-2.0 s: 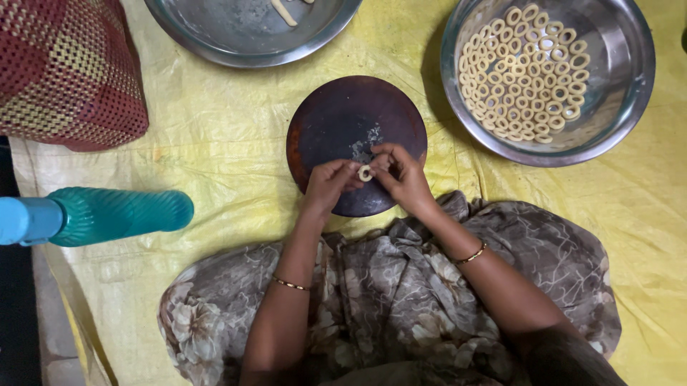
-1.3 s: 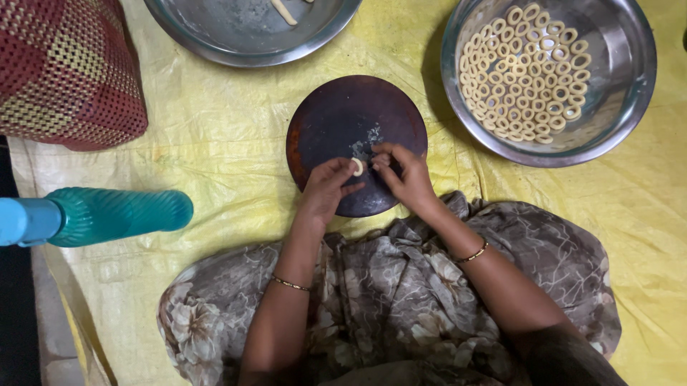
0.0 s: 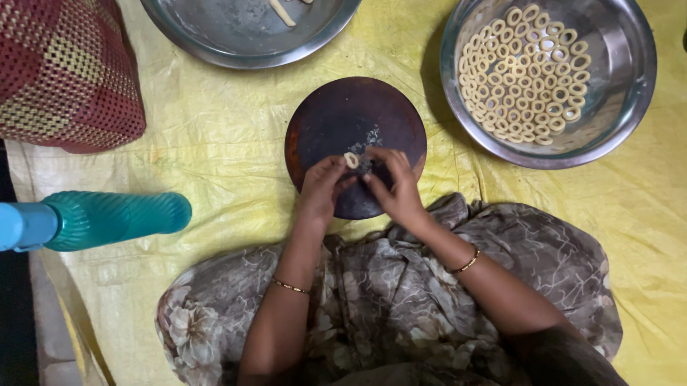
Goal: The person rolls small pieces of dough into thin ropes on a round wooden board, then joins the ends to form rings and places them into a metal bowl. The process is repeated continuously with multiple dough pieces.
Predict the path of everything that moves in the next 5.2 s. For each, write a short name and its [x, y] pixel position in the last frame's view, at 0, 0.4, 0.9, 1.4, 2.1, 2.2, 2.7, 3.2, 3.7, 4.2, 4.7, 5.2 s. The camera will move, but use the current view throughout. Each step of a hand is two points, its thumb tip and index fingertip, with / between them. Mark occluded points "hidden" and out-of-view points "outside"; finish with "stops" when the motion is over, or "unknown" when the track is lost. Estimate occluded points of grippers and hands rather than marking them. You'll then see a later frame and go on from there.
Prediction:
small dough ring: [351, 160] [346, 167] [349, 164] [351, 168] [365, 164] [372, 158] [574, 98] [574, 122] [571, 122] [573, 106] hidden hidden
left hand: [342, 160]/[349, 161] [335, 155]/[344, 160] [337, 156]/[347, 161] [341, 158]/[349, 162] [356, 166]/[361, 168] [357, 164]/[362, 165] [361, 168]/[363, 166] [354, 162]/[358, 160] [354, 159]/[357, 157] [343, 154]/[347, 155] [332, 155]/[313, 146] [326, 148]/[320, 140]
right hand: [367, 177]/[368, 152] [371, 175]/[366, 165] [371, 173]/[367, 166] [372, 171]/[368, 162] [368, 170]/[370, 160] [378, 164]/[376, 155] [577, 103]/[584, 91] [576, 128]/[580, 126] [584, 132]/[573, 131] [600, 110]/[593, 105] [359, 94]/[364, 65] [285, 43]/[307, 54]

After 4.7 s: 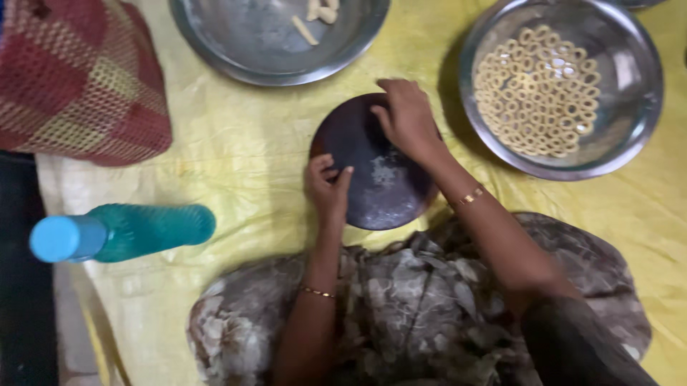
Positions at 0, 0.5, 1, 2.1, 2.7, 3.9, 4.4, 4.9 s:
dough rope: [305, 30] [305, 30] [310, 44] hidden [379, 149] [367, 191] [372, 145] [369, 201]
left hand: [348, 169]/[330, 160] [343, 162]/[337, 155] [343, 159]/[342, 154] [314, 188]/[310, 181] [321, 168]/[320, 164] [307, 163]/[307, 158] [311, 164]/[311, 158] [313, 167]/[312, 161]
right hand: [377, 111]/[383, 84] [304, 64]/[323, 75] [314, 45]/[317, 40] [354, 154]/[380, 122] [355, 107]/[382, 68] [321, 199]/[333, 159] [339, 121]/[360, 83] [326, 221]/[330, 180]

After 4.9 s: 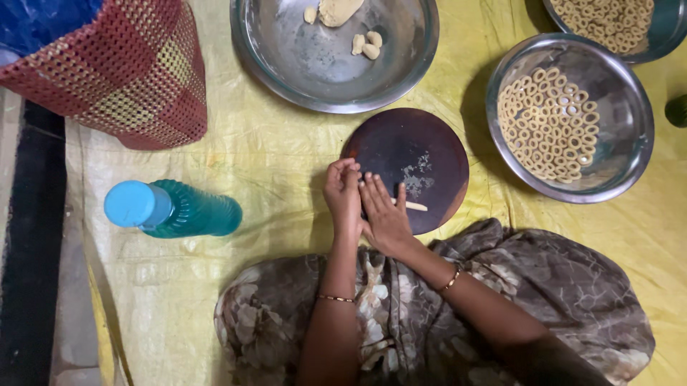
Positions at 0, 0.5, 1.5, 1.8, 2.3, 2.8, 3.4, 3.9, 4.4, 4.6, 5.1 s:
dough rope: [403, 204] [404, 184] [406, 148] [407, 174] [409, 161] [411, 178] [413, 161] [413, 174] [409, 189] [409, 170] [410, 180]
left hand: [354, 168]/[353, 162] [355, 168]/[355, 162] [453, 129]/[436, 94] [446, 193]/[435, 153] [458, 161]/[442, 120] [456, 208]/[449, 166] [467, 169]/[457, 127] [462, 199]/[454, 158] [459, 212]/[449, 169] [464, 168]/[448, 128] [463, 194]/[455, 156]
right hand: [357, 222]/[365, 183] [365, 144]/[377, 111] [453, 179]/[471, 162] [465, 177]/[475, 163] [478, 178]/[486, 166] [478, 179]/[485, 167] [483, 181]/[487, 173] [483, 178]/[486, 171] [488, 181]/[488, 174] stops

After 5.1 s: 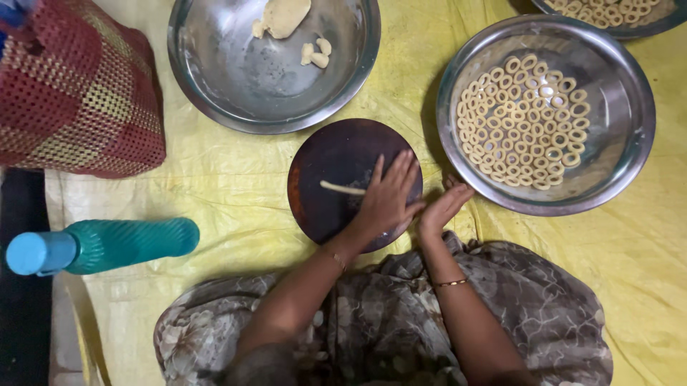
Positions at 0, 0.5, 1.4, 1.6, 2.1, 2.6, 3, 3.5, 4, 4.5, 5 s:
dough rope: [363, 192] [363, 175] [363, 180] [365, 163] [360, 208] [367, 170] [360, 203] [360, 187] [357, 203] [355, 183] [354, 206]
left hand: [423, 204]/[413, 162] [425, 167]/[413, 125] [405, 171]/[382, 129] [411, 132]/[389, 92] [399, 240]/[384, 194] [427, 143]/[409, 101] [415, 223]/[404, 177] [401, 167]/[383, 125] [392, 199]/[381, 162] [388, 156]/[369, 114] [386, 221]/[377, 176]
right hand: [464, 186]/[470, 176] [469, 185]/[476, 180] [463, 181]/[460, 173] [461, 181]/[456, 173] [457, 180]/[452, 175] [456, 181]/[458, 172] [454, 178]/[449, 173] [446, 178]/[452, 170] [398, 181]/[411, 161] [409, 181]/[421, 163] [409, 180]/[423, 162]

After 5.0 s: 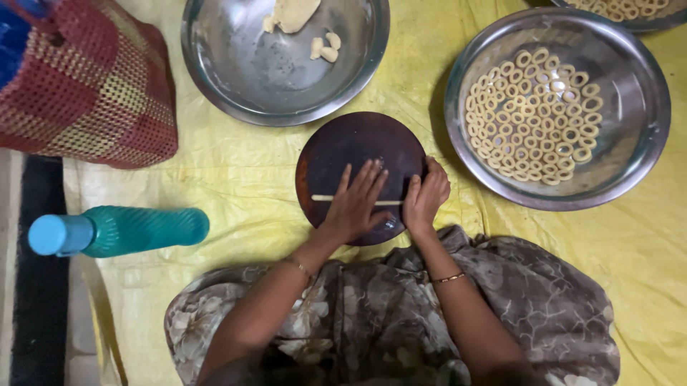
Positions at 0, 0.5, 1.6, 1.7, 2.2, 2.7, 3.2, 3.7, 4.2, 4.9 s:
dough rope: [360, 200] [361, 175] [359, 172] [359, 182] [356, 208] [354, 187] [353, 194] [354, 192] [357, 186] [354, 209]
left hand: [391, 216]/[383, 170] [384, 144]/[367, 106] [377, 140]/[363, 104] [370, 159]/[352, 119] [363, 214]/[352, 170] [350, 173]/[337, 134] [349, 183]/[335, 145] [352, 187]/[341, 147] [393, 183]/[371, 139] [387, 235]/[372, 187]
right hand: [415, 175]/[430, 158] [415, 176]/[432, 158] [416, 174]/[432, 157] [416, 175]/[432, 158] [418, 176]/[434, 159] [418, 176]/[433, 158] [419, 176]/[433, 160] [420, 176]/[434, 160] [421, 176]/[436, 160] [433, 178]/[445, 161]

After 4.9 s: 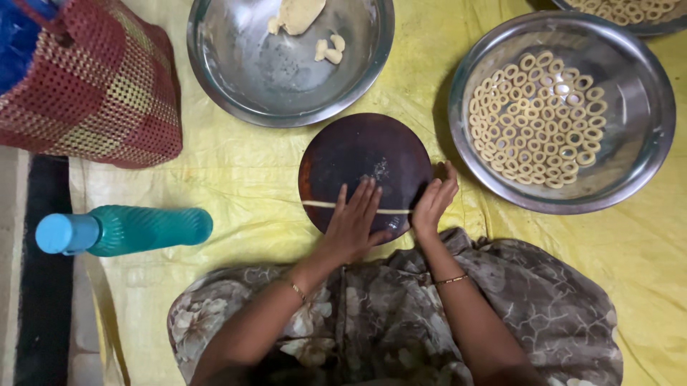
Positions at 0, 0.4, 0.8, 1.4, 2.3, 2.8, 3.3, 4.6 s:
dough rope: [359, 209] [363, 187] [363, 173] [357, 198] [360, 201] [368, 167] [360, 203] [361, 198]
left hand: [391, 235]/[377, 187] [402, 182]/[384, 138] [414, 166]/[401, 125] [422, 202]/[409, 163] [393, 216]/[378, 173] [382, 136]/[364, 101] [370, 219]/[358, 176] [389, 205]/[371, 160]
right hand: [437, 179]/[449, 163] [450, 181]/[457, 166] [449, 182]/[457, 168] [469, 183]/[474, 173] [469, 182]/[468, 170] [465, 180]/[465, 168] stops

